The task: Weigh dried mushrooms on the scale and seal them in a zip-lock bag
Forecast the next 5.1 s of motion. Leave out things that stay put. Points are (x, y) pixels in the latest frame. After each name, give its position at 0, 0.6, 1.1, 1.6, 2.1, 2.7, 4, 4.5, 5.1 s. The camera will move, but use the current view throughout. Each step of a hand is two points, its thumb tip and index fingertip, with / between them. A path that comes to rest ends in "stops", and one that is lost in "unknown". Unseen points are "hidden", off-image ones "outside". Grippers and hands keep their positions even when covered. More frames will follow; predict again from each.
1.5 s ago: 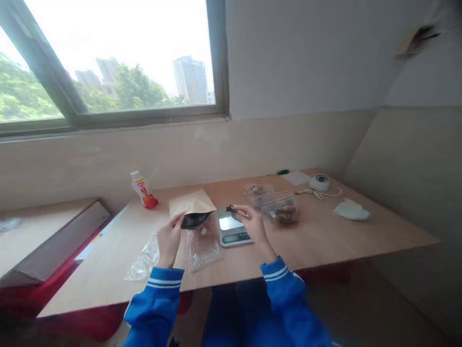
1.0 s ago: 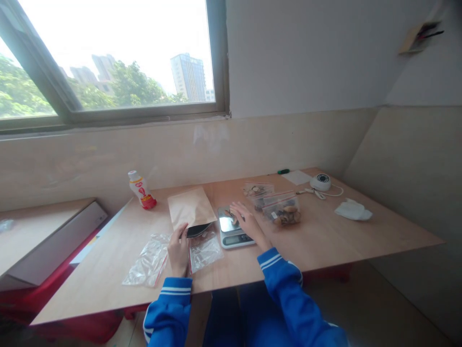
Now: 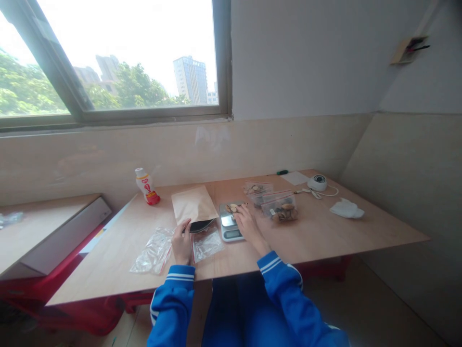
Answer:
right hand: (237, 215)/(232, 215) (193, 238)/(186, 235) unknown

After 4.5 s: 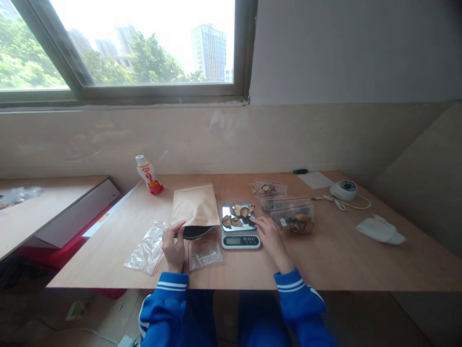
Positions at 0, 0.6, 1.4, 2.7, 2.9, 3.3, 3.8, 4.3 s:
right hand: (259, 225)/(249, 220) (232, 248)/(219, 244) (192, 232)/(189, 234) (238, 211)/(237, 205) (246, 201)/(242, 201) (254, 201)/(247, 203) (261, 214)/(254, 210) (252, 219)/(251, 213)

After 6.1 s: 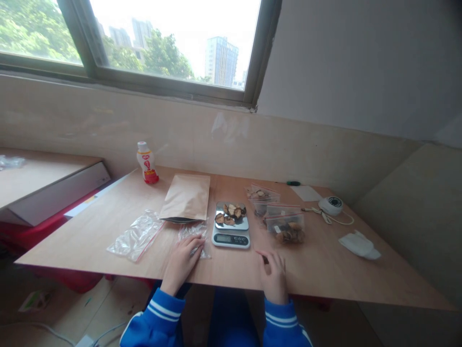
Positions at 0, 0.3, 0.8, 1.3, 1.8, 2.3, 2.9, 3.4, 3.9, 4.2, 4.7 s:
clear zip-lock bag: (194, 239) (202, 240) (201, 244) (212, 254) (214, 234) (197, 217) (202, 226) stops
left hand: (201, 246)/(206, 244) (199, 255)/(204, 246) (187, 256)/(189, 242) (203, 275)/(211, 253) (190, 237)/(188, 235) (199, 227)/(195, 223) (212, 225)/(214, 217) (205, 225)/(206, 216) (201, 226)/(202, 217) stops
right hand: (261, 256)/(256, 252) (229, 260)/(226, 250) (220, 253)/(224, 241) (217, 257)/(212, 252) (236, 232)/(235, 237) (237, 220)/(238, 206) (240, 219)/(240, 209) (240, 208)/(241, 198) (226, 207)/(220, 202) (223, 220)/(219, 216) (225, 219)/(221, 220)

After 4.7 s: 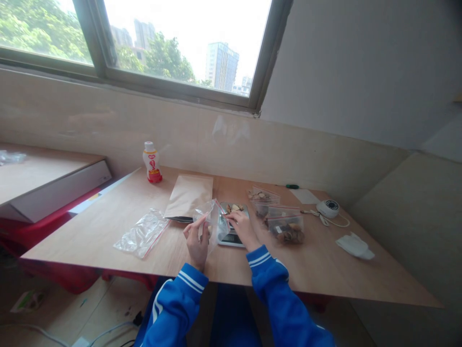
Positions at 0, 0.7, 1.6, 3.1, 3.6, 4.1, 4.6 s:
bunch of dried mushroom pieces: (233, 209) hidden hidden (210, 230) (207, 233) stops
right hand: (229, 218)/(225, 219) (233, 208)/(227, 207) (237, 219)/(233, 215) (233, 201)/(229, 195) (230, 214)/(225, 207) (228, 213)/(227, 213) (220, 209)/(216, 206)

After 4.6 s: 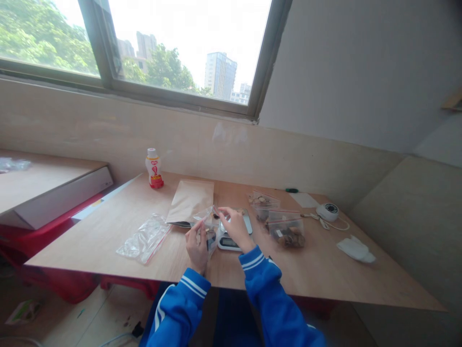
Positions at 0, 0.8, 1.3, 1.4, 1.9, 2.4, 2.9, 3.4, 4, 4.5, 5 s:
clear zip-lock bag: (209, 230) (208, 232) (206, 235) (205, 235) (220, 233) (228, 252) (242, 257) (243, 260) (237, 258) stops
bunch of dried mushroom pieces: (210, 237) (209, 237) (206, 241) (205, 241) (224, 241) (228, 260) (242, 265) (244, 268) (239, 262) (238, 266) (237, 266)
left hand: (203, 228)/(203, 221) (203, 228)/(202, 220) (193, 228)/(193, 224) (192, 230)/(192, 225) (201, 239)/(192, 226) (201, 236)/(205, 238) (218, 241)/(219, 243) (218, 244)/(217, 241) (211, 243)/(209, 240) (208, 244)/(207, 247) (212, 247)/(210, 248)
right hand: (221, 213)/(218, 211) (233, 207)/(230, 206) (222, 221)/(225, 216) (213, 233)/(221, 222) (242, 229)/(237, 228) (260, 237)/(252, 236) (275, 243)/(265, 242) (279, 246)/(269, 243) (272, 245)/(263, 243) (264, 246)/(257, 240) (262, 246)/(256, 244)

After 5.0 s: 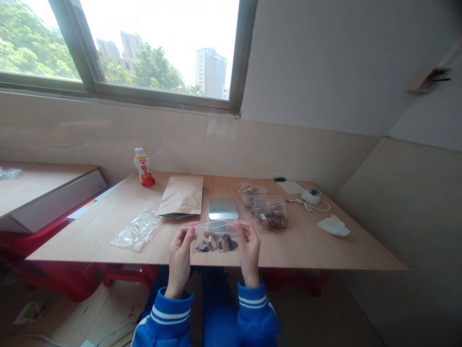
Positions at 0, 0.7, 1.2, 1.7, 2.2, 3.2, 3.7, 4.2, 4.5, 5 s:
clear zip-lock bag: (216, 237) (218, 241) (214, 239) (214, 244) stops
left hand: (193, 228)/(193, 230) (198, 231)/(197, 235) (199, 232)/(198, 231) (197, 234)/(196, 232) (198, 234)/(199, 232) (205, 237)/(204, 230) (207, 237)/(208, 236) (206, 236)/(207, 234) (211, 239)/(210, 231) (212, 237)/(213, 235)
right hand: (238, 225)/(235, 224) (240, 227)/(238, 228) (233, 227)/(233, 222) (231, 230)/(230, 231) (232, 231)/(229, 230) (226, 234)/(225, 232) (226, 233)/(227, 235) (224, 234)/(223, 233) stops

